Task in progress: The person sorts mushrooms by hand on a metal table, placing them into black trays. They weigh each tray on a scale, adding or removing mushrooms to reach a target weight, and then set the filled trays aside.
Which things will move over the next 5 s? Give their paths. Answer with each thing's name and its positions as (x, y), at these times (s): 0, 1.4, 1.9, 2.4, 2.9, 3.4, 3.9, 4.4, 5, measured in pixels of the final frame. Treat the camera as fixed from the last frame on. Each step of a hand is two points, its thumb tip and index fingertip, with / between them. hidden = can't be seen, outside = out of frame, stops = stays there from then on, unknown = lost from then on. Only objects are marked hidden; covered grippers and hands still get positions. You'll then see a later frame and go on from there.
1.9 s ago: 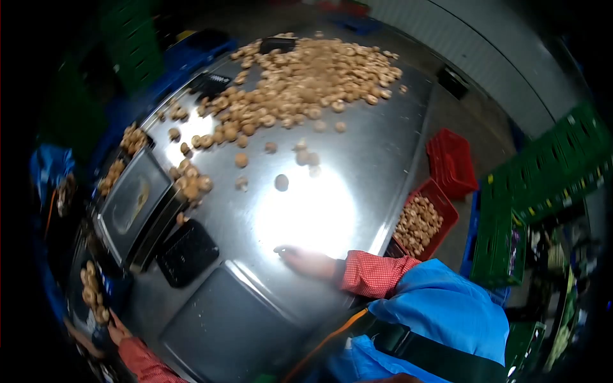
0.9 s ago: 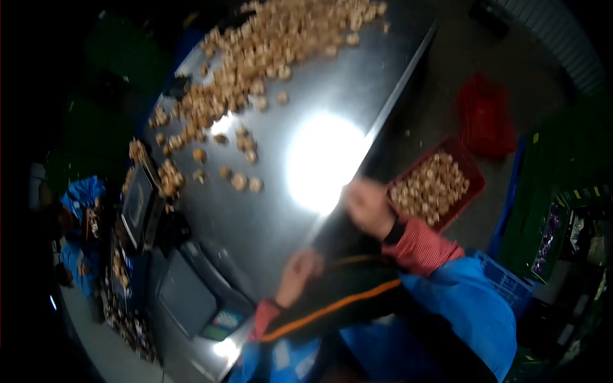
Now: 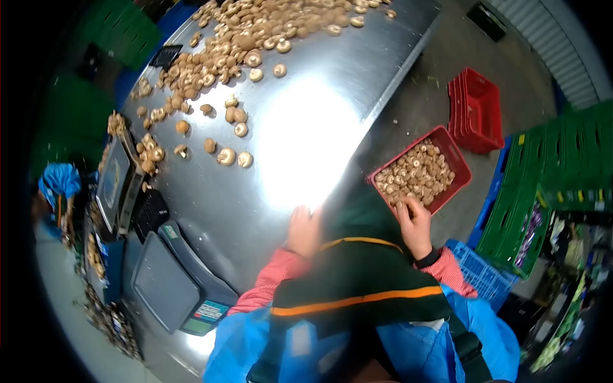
left hand: (314, 222)/(319, 200) (245, 64)/(256, 59) (251, 63)/(244, 50) (208, 115)/(196, 112) (222, 74)/(213, 68) (228, 93)/(216, 87) (263, 70)/(260, 69) (239, 70)/(259, 69) (289, 79)/(303, 81)
right hand: (399, 204)/(397, 203) (266, 60)/(251, 57) (225, 42)/(228, 33) (211, 53)/(209, 50) (213, 65)/(216, 58) (239, 14)/(241, 9) (226, 30)/(220, 28) (246, 57)/(232, 51) (297, 22)/(299, 12)

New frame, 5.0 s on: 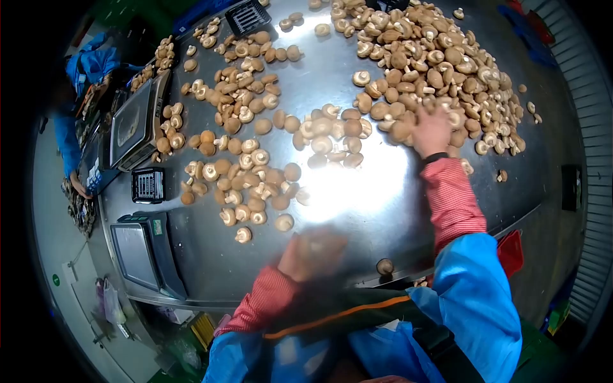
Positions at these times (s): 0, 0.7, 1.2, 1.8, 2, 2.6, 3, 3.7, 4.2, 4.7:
pile of brown mushrooms: (436, 72) (436, 72) (436, 72) (436, 72) (436, 72) (436, 72) (436, 72) (436, 72) (437, 66) (423, 71)
handful of brown mushrooms: (319, 249) (319, 260) (327, 259) (323, 258) (326, 263) (341, 264) (422, 323) hidden hidden hidden
handful of brown mushrooms: hidden hidden hidden (346, 150) (401, 149) (413, 173) (442, 321) hidden hidden hidden
left hand: (319, 242)/(339, 234) (292, 243)/(323, 241) (302, 242)/(331, 240) (302, 246)/(328, 241) (305, 248)/(330, 244) (327, 248)/(351, 246) (427, 328)/(435, 314) (445, 275)/(454, 261) (458, 51)/(448, 22) (440, 61)/(429, 42)
right hand: (407, 118)/(421, 104) (432, 119)/(448, 108) (340, 158)/(344, 136) (353, 141)/(346, 142) (403, 128)/(393, 137) (413, 160)/(406, 150) (454, 310)/(445, 302) (477, 254)/(478, 249) (504, 67)/(509, 68) (455, 75)/(455, 66)

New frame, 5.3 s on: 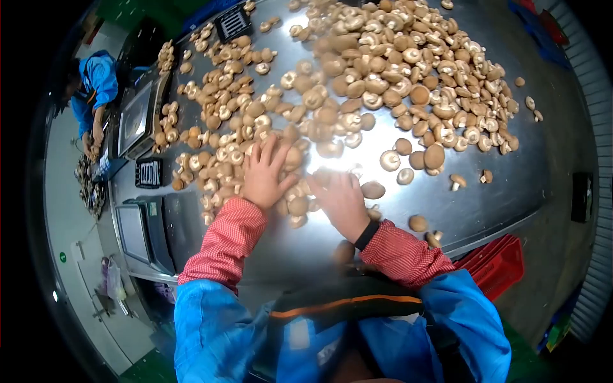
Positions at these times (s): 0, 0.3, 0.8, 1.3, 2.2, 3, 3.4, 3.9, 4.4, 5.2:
handful of brown mushrooms: hidden hidden hidden hidden hidden (338, 226) (365, 210) (375, 192) (360, 199) (334, 212)
left hand: (291, 177)/(288, 146) (252, 190)/(235, 161) (295, 226)/(288, 202) (224, 187)/(210, 167) (296, 225)/(294, 204) (327, 200)/(344, 206) (356, 191)/(374, 194) (359, 160)/(379, 167) (373, 186)/(387, 184) (329, 195)/(343, 196)
right hand: (330, 191)/(316, 174) (300, 230)/(287, 217) (334, 134)/(344, 111) (282, 205)/(278, 189) (364, 185)/(370, 175) (376, 168)/(375, 158) (416, 96)/(430, 91) (383, 164)/(387, 137) (391, 120)/(395, 96) (317, 75)/(320, 70)

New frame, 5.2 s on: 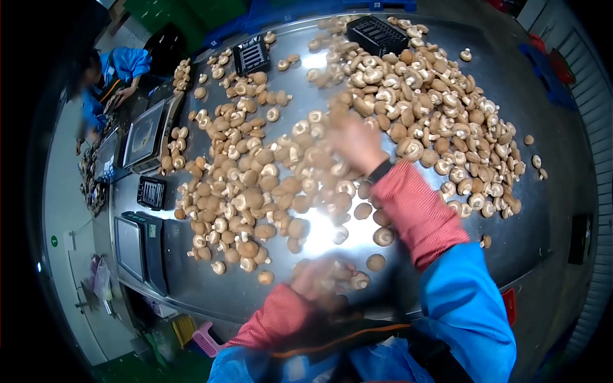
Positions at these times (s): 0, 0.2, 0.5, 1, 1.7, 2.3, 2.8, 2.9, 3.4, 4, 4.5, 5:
handful of brown mushrooms: (332, 278) (325, 282) (318, 272) (324, 280) hidden hidden hidden hidden hidden hidden hidden hidden
handful of brown mushrooms: hidden (359, 104) (345, 133) (317, 158) (426, 233) (424, 340) hidden hidden hidden hidden hidden hidden
handful of brown mushrooms: hidden hidden hidden hidden hidden hidden hidden hidden hidden (371, 207) (365, 220) (436, 325)
left hand: (329, 261)/(344, 263) (330, 279)/(335, 272) (315, 258)/(331, 256) (327, 265)/(339, 265) (358, 193)/(359, 176) (402, 328)/(408, 318) (395, 380)/(399, 368) (396, 369)/(405, 359) (385, 310)/(390, 300) (340, 253)/(349, 258) (342, 257)/(347, 246) (400, 312)/(416, 289)
right hand: (331, 136)/(334, 129) (362, 110)/(362, 99) (350, 132)/(346, 116) (331, 163)/(325, 143) (431, 240)/(427, 219) (430, 345)/(431, 330) (410, 368)/(417, 369) (430, 349)/(436, 347) (381, 168)/(388, 168) (374, 212)/(373, 206) (375, 222)/(373, 221) (445, 323)/(435, 313)

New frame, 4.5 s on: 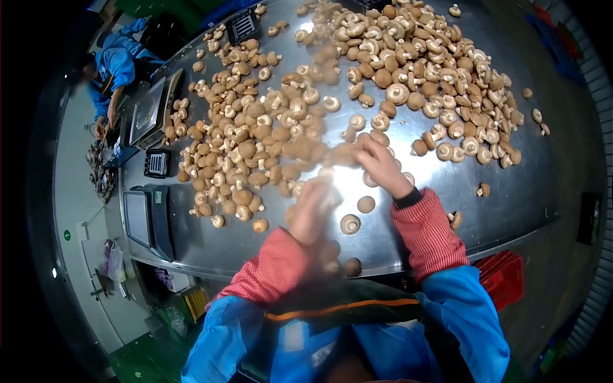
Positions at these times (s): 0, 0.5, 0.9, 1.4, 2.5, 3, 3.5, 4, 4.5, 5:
pile of brown mushrooms: (431, 72) (431, 72) (431, 72) (431, 72) (425, 65) (414, 57) stops
handful of brown mushrooms: (347, 154) (431, 275) hidden hidden hidden hidden hidden hidden hidden hidden
left hand: (323, 190)/(329, 180) (388, 254)/(403, 227) (375, 190)/(395, 159) (317, 168)/(324, 137) (445, 122)/(449, 89) (346, 169)/(355, 134) (284, 184)/(273, 153) (395, 243)/(414, 219) (357, 186)/(365, 174) (283, 160)/(273, 136)
right hand: (356, 155)/(355, 156) (440, 273)/(430, 261) (431, 304)/(433, 309) (347, 191)/(356, 164) (471, 102)/(482, 92) (378, 187)/(383, 155) (448, 141)/(460, 133) (485, 160)/(498, 150) (445, 160)/(449, 144) (398, 138)/(397, 132)

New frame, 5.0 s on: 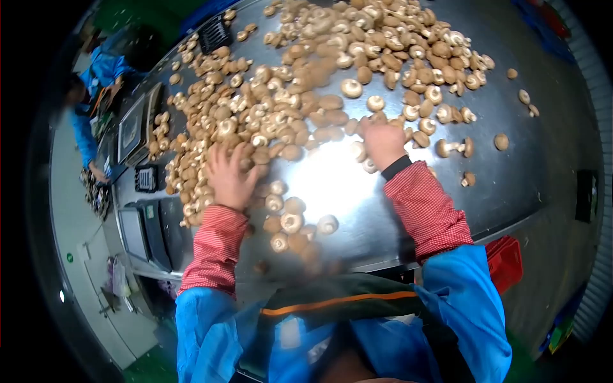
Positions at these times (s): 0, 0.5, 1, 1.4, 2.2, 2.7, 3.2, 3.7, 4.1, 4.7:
handful of brown mushrooms: hidden hidden hidden hidden hidden (279, 251) (358, 329) hidden hidden hidden
left hand: (255, 168)/(242, 145) (323, 259)/(334, 241) (292, 244)/(296, 232) (282, 232)/(281, 222) (274, 246)/(275, 235) (269, 248)/(272, 239) (343, 338)/(359, 318) (316, 277)/(322, 262) (271, 226)/(277, 211) (343, 90)/(349, 58)
right hand: (371, 133)/(370, 127) (411, 237)/(406, 235) (406, 290)/(412, 293) (315, 251)/(317, 242) (309, 275)/(318, 266) (285, 256)/(289, 243) (379, 330)/(378, 314) (400, 280)/(420, 270) (343, 186)/(363, 163) (540, 110)/(547, 121)

